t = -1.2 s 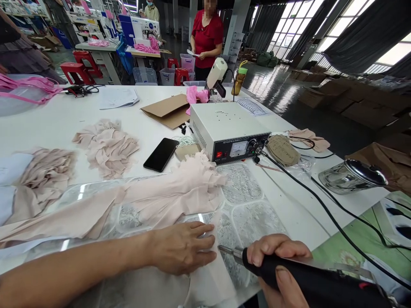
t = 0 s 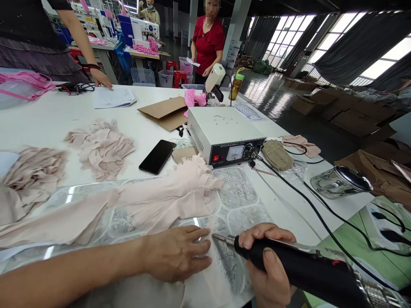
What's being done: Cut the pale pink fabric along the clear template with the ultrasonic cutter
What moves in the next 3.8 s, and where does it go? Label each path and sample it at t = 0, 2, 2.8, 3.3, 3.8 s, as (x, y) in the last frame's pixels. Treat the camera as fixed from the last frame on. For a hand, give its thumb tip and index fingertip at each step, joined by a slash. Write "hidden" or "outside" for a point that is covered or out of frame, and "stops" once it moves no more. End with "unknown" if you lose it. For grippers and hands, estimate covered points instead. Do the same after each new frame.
sheer pale pink fabric piece: (199, 287) outside outside stops
sheer pale pink fabric piece: hidden hidden (180, 216) (183, 225) (184, 242)
left hand: (199, 268)/(209, 261) (82, 305)/outside (157, 240)/(151, 233) (145, 247)/(143, 247) (132, 271)/(133, 273)

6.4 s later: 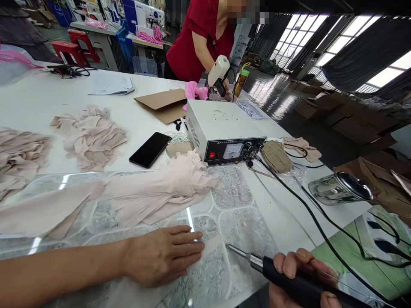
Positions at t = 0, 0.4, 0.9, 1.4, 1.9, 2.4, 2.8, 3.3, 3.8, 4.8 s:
black handheld ultrasonic cutter: (302, 287) (299, 281) (296, 278) (294, 275) (289, 268) (280, 274) (275, 273) (284, 274) (283, 289) outside
sheer pale pink fabric piece: (154, 289) (155, 288) (154, 287) (153, 288) (152, 289) (145, 295) (144, 294) (145, 294) (145, 295) (188, 266)
left hand: (189, 273)/(203, 259) (189, 273)/(202, 259) (189, 272)/(203, 260) (189, 273)/(203, 260) (188, 273)/(202, 260) (187, 276)/(200, 260) (187, 276)/(201, 260) (187, 275)/(201, 259) (188, 275)/(201, 259) (177, 289)/(191, 278)
right hand: (332, 289)/(314, 269) (323, 283)/(308, 265) (314, 275)/(302, 261) (305, 271)/(301, 260) (293, 258)/(291, 252) (291, 269)/(286, 259) (283, 265)/(279, 256) (280, 263)/(276, 257) (289, 280)/(284, 270) (290, 279)/(288, 268)

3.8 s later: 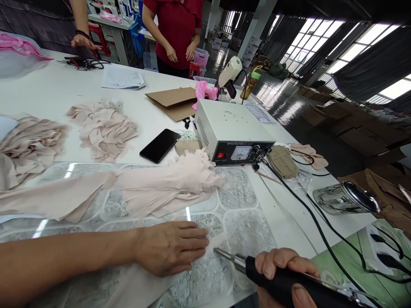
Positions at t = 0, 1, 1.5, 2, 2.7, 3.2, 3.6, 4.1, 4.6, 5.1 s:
black handheld ultrasonic cutter: (290, 287) outside outside outside outside (327, 288) (319, 275) (316, 271) stops
sheer pale pink fabric piece: (153, 282) (196, 259) (201, 255) (212, 263) (211, 267) (209, 264) (203, 258) stops
left hand: (193, 267)/(206, 254) (184, 279)/(198, 270) (178, 291)/(188, 275) (191, 265)/(207, 250) (192, 266)/(206, 255) (195, 250)/(207, 252) (195, 237)/(197, 245) (195, 239)/(197, 244) (199, 240)/(198, 244) (197, 242)/(198, 243)
right hand: (297, 278)/(292, 269) (296, 279)/(294, 268) (315, 296)/(311, 283) outside (319, 303)/(313, 291) (295, 256)/(292, 249) (290, 251)/(285, 241) (293, 250)/(286, 239) (295, 250)/(288, 238) (296, 250)/(291, 240)

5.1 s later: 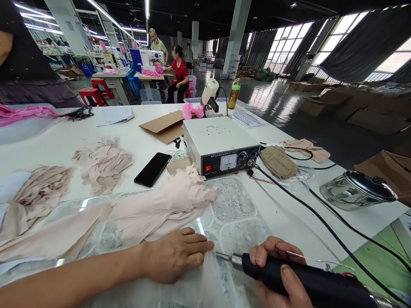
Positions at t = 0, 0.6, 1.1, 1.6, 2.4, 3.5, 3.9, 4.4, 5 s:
black handheld ultrasonic cutter: (308, 282) (296, 272) (294, 268) (293, 267) (332, 307) outside outside outside (322, 298)
sheer pale pink fabric piece: (202, 282) (202, 284) (202, 284) (202, 284) (201, 286) (203, 291) (203, 293) (205, 296) (205, 295)
left hand: (193, 266)/(195, 267) (193, 267)/(194, 268) (193, 267)/(194, 268) (192, 267)/(196, 268) (195, 257)/(221, 255) (197, 263)/(219, 262) (201, 265)/(218, 264) stops
right hand: (286, 262)/(280, 251) (285, 258)/(284, 249) (280, 256)/(279, 250) (277, 251)/(276, 247) (302, 284)/(289, 269) (305, 290)/(291, 278) (305, 292)/(292, 277) (306, 295)/(294, 278) (293, 274)/(292, 265)

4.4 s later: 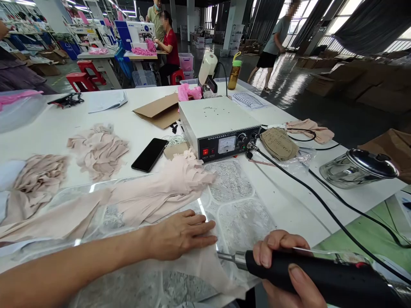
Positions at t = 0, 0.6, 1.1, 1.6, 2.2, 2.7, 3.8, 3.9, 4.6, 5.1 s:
black handheld ultrasonic cutter: (315, 276) (310, 265) (310, 263) (334, 288) (329, 290) (330, 289) (344, 295) (352, 303) outside outside
sheer pale pink fabric piece: (202, 265) (203, 265) (203, 265) (203, 250) (206, 256) (207, 256) (204, 255) (203, 255) (185, 234) (185, 233)
left hand: (199, 239)/(214, 239) (198, 240)/(215, 240) (197, 240)/(214, 240) (197, 228)/(210, 229) (201, 253)/(212, 238) (201, 256)/(211, 241) (198, 247)/(210, 239) (197, 245)/(209, 238) (195, 289)/(210, 271) (196, 294)/(210, 274)
right hand: (295, 262)/(285, 249) (284, 245)/(284, 238) (280, 242)/(279, 238) (299, 259)/(296, 249) (296, 268)/(288, 257) (298, 263)/(291, 252) (309, 267)/(304, 256) (316, 277)/(309, 263) (314, 294)/(303, 279) (313, 295)/(304, 281)

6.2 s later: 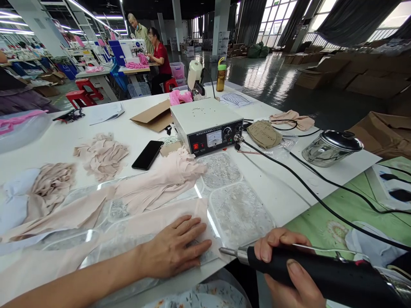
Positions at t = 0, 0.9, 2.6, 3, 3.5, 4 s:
black handheld ultrasonic cutter: (315, 274) (315, 281) hidden (275, 249) (269, 247) (269, 226)
sheer pale pink fabric piece: (180, 214) (175, 211) (173, 211) (172, 214) stops
left hand: (199, 264)/(209, 244) (193, 254)/(209, 241) (193, 262)/(207, 243) (194, 264)/(206, 246) stops

